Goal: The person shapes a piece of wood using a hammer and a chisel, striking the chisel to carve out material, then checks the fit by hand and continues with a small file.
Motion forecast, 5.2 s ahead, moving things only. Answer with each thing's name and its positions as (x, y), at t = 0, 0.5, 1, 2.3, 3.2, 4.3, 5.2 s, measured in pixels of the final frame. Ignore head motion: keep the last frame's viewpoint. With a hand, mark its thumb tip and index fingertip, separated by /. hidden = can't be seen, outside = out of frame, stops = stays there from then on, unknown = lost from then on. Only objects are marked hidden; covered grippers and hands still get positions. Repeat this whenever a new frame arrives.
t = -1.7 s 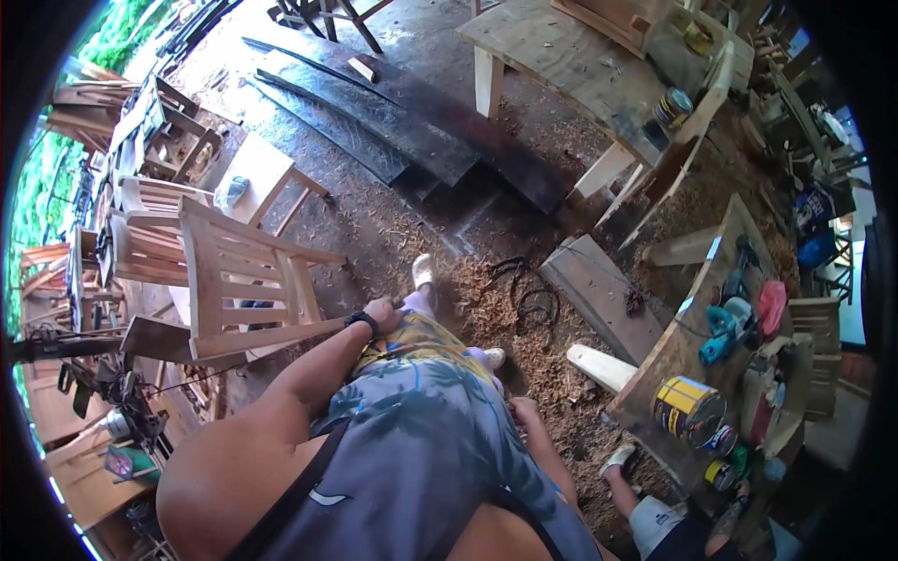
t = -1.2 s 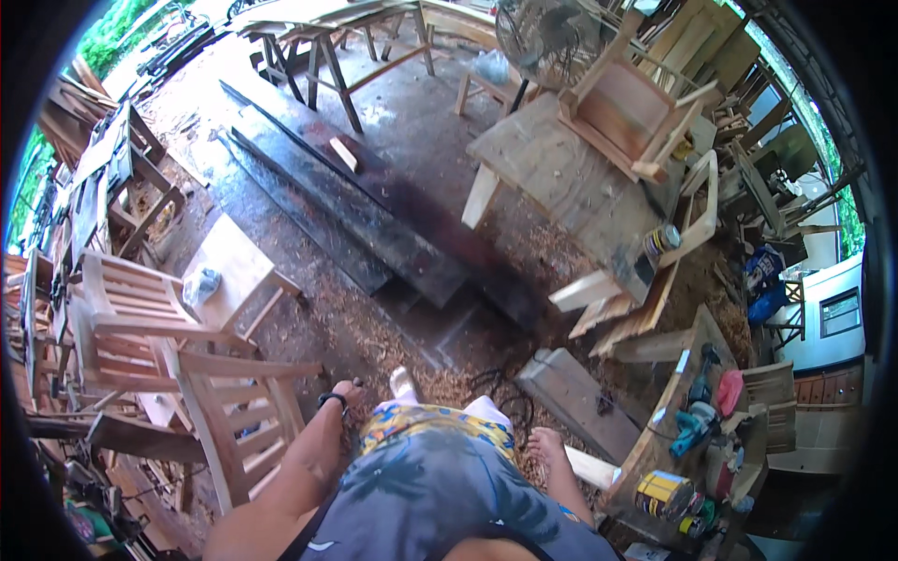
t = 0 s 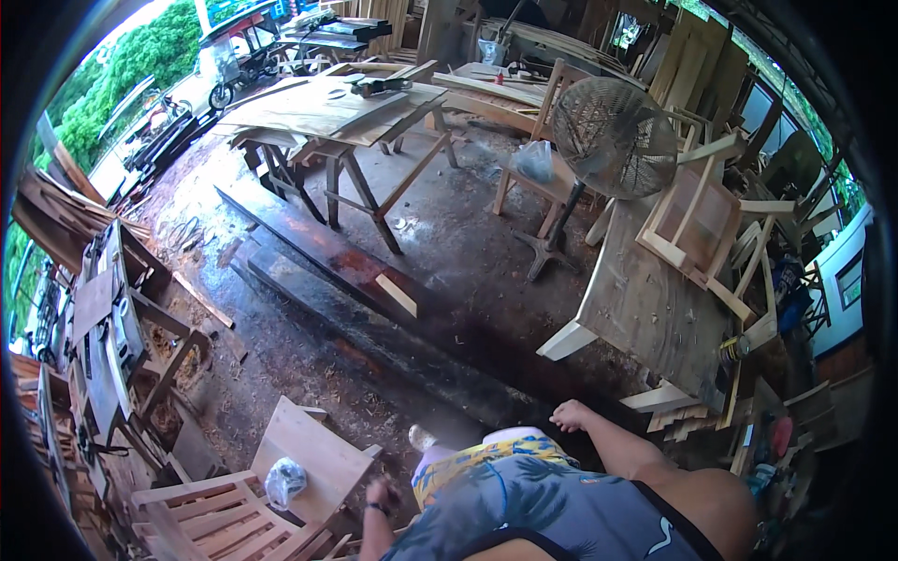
curved wooden piece with tenon: (390, 118) (390, 118) (390, 118) (390, 118) (360, 85) (370, 42) (365, 57)
small dark spokeshave: hidden (510, 190) (540, 242) (423, 109) (405, 111) hidden (404, 93)
left hand: (383, 471)/(390, 476) (450, 189)/(432, 170) (480, 213)/(475, 217) (342, 148)/(334, 159) (298, 105)/(290, 110) (361, 61)/(349, 59) (343, 71)/(331, 72)
right hand: (550, 416)/(553, 417) (564, 174)/(545, 164) (540, 218)/(533, 231) (425, 110)/(418, 113) (408, 118)/(404, 114) (379, 98)/(370, 101) (385, 119)/(379, 128)

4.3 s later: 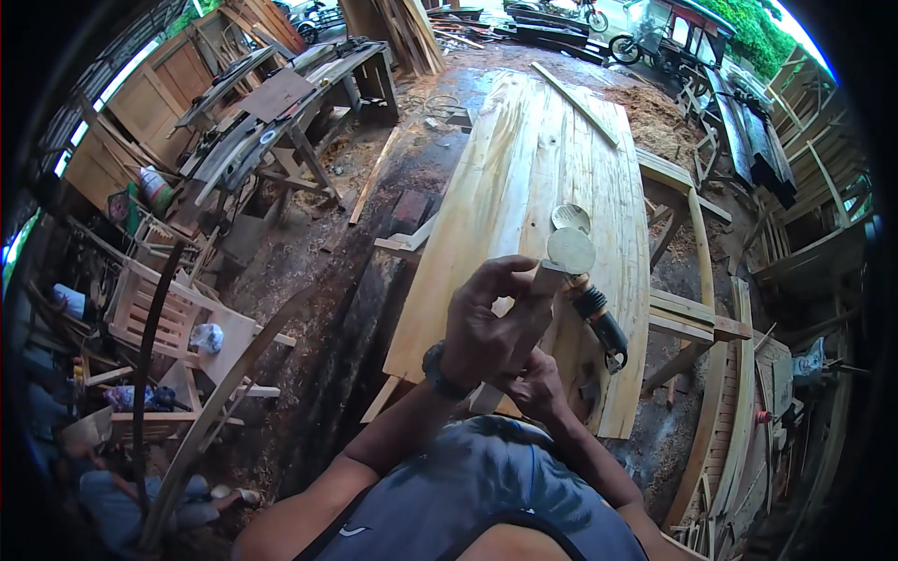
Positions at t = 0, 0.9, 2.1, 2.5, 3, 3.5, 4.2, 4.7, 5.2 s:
curved wooden piece with tenon: (522, 330) (465, 337) (452, 376) (459, 378) (450, 373) (457, 363) (479, 347) stops
left hand: (536, 297)/(529, 260) (471, 274)/(456, 249) (452, 388)/(449, 370) (470, 395)/(452, 377) (461, 388)/(451, 362) (463, 376)/(468, 346) (475, 362)/(466, 329) (477, 366)/(465, 334) (473, 365)/(465, 339)
right hand: (487, 372)/(496, 346) (474, 387)/(472, 374) (512, 393)/(513, 384) (506, 391)/(502, 383) (512, 383)/(507, 376) (518, 379)/(515, 373) (504, 388)/(501, 340) (502, 376)/(500, 327) (552, 371)/(560, 338)

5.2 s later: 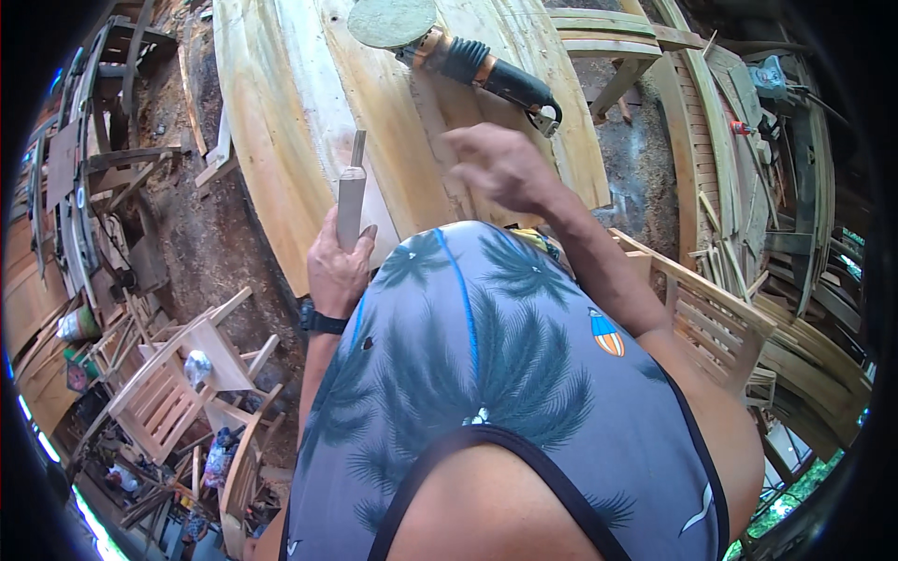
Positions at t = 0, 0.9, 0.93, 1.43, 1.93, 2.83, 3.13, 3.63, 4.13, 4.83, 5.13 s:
curved wooden piece with tenon: (347, 231) (374, 245) (372, 247) (360, 252) (361, 249) (410, 265) (398, 290) (335, 340) (308, 383) (263, 349) (278, 343)
small dark spokeshave: (517, 163) (494, 159) (490, 156) (454, 154) (453, 144) (470, 178) stops
left hand: (370, 225)/(343, 201) (380, 251)/(379, 221) (380, 252)/(382, 224) (363, 248)/(388, 234) (366, 243)/(389, 231) (417, 266)/(426, 252) (406, 289)/(414, 274) (337, 335)/(344, 322) (296, 372)/(303, 365) (257, 327)/(257, 329) (280, 317)/(276, 315)
right hand: (466, 171)/(452, 128) (492, 176)/(481, 141) (487, 175)/(479, 136) (458, 177)/(448, 121) (457, 172)/(446, 113) (458, 208)/(444, 164) (423, 253)/(394, 215) (379, 315)/(347, 288) (310, 287)/(290, 269) (284, 203)/(274, 190) (288, 211)/(281, 194)

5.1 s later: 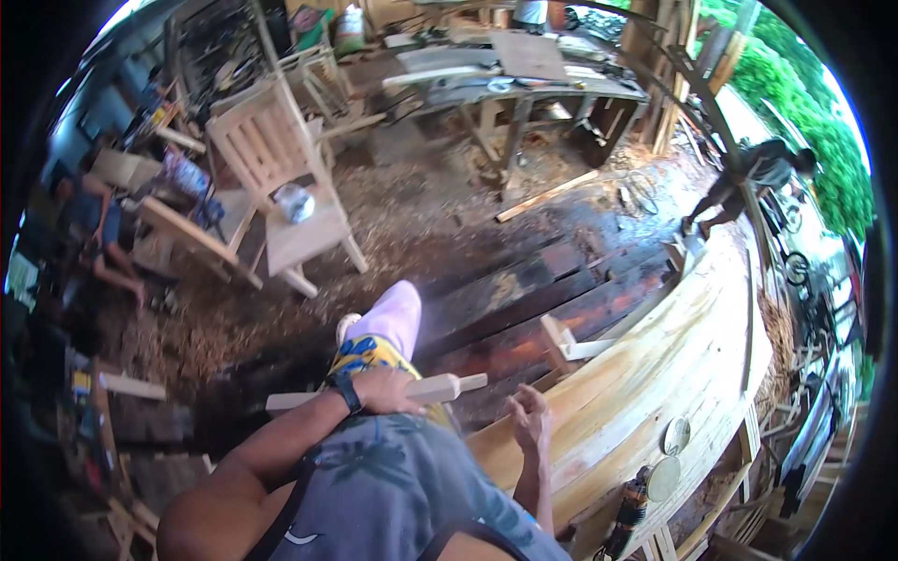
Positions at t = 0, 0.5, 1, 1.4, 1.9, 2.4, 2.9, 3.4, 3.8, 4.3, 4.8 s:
curved wooden piece with tenon: (386, 394) (401, 336) (400, 206) (359, 147) (384, 125) (394, 123) (390, 113) (382, 113) (376, 118) (394, 103) (394, 107)
round plastic cup of nails: (500, 84) (500, 84) (500, 84) (500, 84) (500, 84) (500, 84) (509, 88) (473, 65) stops
left hand: (424, 408)/(411, 387) (435, 364)/(427, 343) (412, 200)/(407, 213) (374, 130)/(373, 148) (398, 115)/(387, 129) (403, 113)/(393, 129) (398, 104)/(390, 119) (388, 104)/(380, 119) (381, 108)/(379, 122) (403, 93)/(397, 107) (402, 96)/(397, 111)
right hand: (510, 397)/(521, 384) (514, 399)/(524, 392) (458, 326)/(468, 334) (470, 280)/(481, 293) (480, 191)/(488, 197) (495, 100)/(498, 98) (504, 101)/(507, 101) (471, 74)/(472, 76) (453, 93)/(454, 97) (470, 99)/(470, 102) (452, 96)/(452, 97)

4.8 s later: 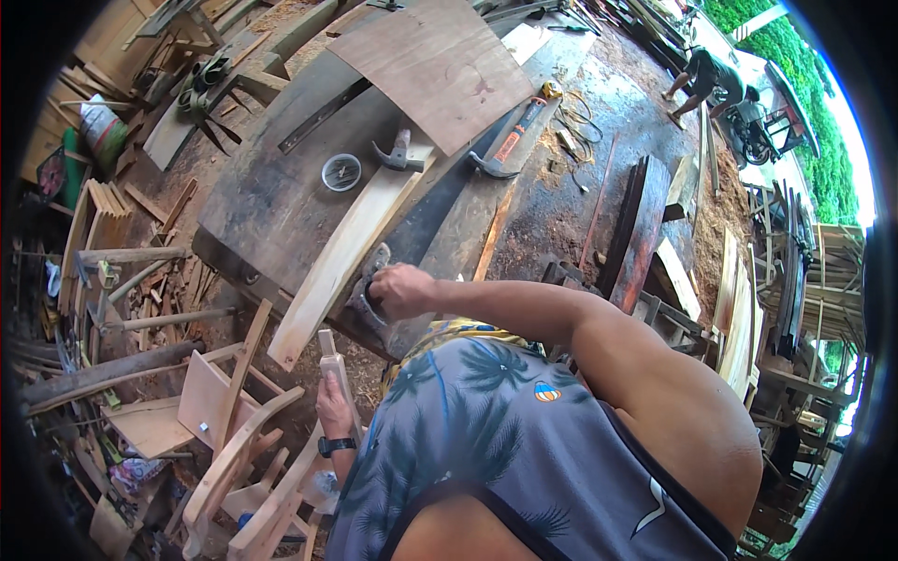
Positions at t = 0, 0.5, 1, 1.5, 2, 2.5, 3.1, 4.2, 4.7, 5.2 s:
curved wooden piece with tenon: (340, 393) (350, 384) (358, 348) (344, 398) (334, 471) (344, 505) (336, 482) (406, 335) (426, 252) (430, 256)
hand saw: (410, 236) (418, 230) (418, 230) (399, 267) (381, 317) (307, 344) (281, 201) stops
claw hammer with orange and black handle: (505, 147) (505, 147) (505, 147) (505, 147) (505, 147) (505, 147) (505, 147) (532, 158) (594, 244) (606, 241)
left hand: (329, 369)/(335, 376) (340, 363)/(343, 365) (333, 318)/(351, 310) (310, 372)/(332, 353) (293, 458)/(313, 429) (293, 495)/(309, 467) (298, 470)/(316, 450) (404, 298)/(398, 308) (443, 220)/(419, 229) (439, 248)/(415, 242)
right hand: (391, 296)/(387, 292) (420, 267)/(429, 272) (410, 257)/(411, 260) (392, 310)/(393, 312) (369, 382)/(373, 392) (327, 406)/(330, 413) (277, 231)/(274, 241) (511, 170)/(513, 166) (581, 250)/(579, 244) (601, 275)/(596, 270)

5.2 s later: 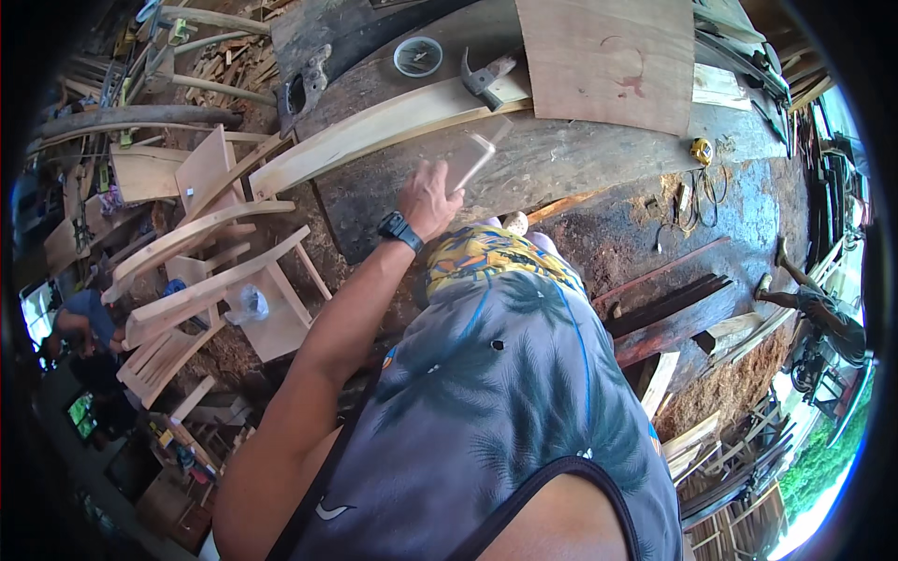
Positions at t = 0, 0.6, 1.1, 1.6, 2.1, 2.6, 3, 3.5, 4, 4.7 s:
curved wooden piece with tenon: (442, 189) (411, 196) (397, 204) (390, 206) (414, 176) (402, 208) stops
claw hammer with orange and black handle: (620, 312) (634, 322) (629, 323) (696, 251) (764, 163) (747, 150) (762, 161) (701, 174) (600, 172) (576, 159)
chisel with teal and black handle: (769, 122) (769, 122) (769, 122) (769, 122) (769, 122) (769, 122) (763, 119) (604, 110) (295, 131) (321, 120)
left hand: (458, 189)/(441, 166) (424, 177)/(395, 160) (413, 184)/(379, 179) (398, 170)/(353, 150) (465, 213)/(430, 178) (506, 234)/(466, 213) (563, 155)/(547, 151) (560, 80)/(581, 90) (240, 66)/(268, 53) (337, 68)/(330, 81)
right hand: (592, 330)/(594, 322) (612, 323)/(608, 308) (615, 329)/(618, 323) (695, 215)/(692, 229) (737, 105)/(736, 115) (740, 105)/(735, 100) (761, 125)/(757, 121) (666, 184)/(655, 117) (565, 179)/(564, 164) (547, 179)/(550, 163)

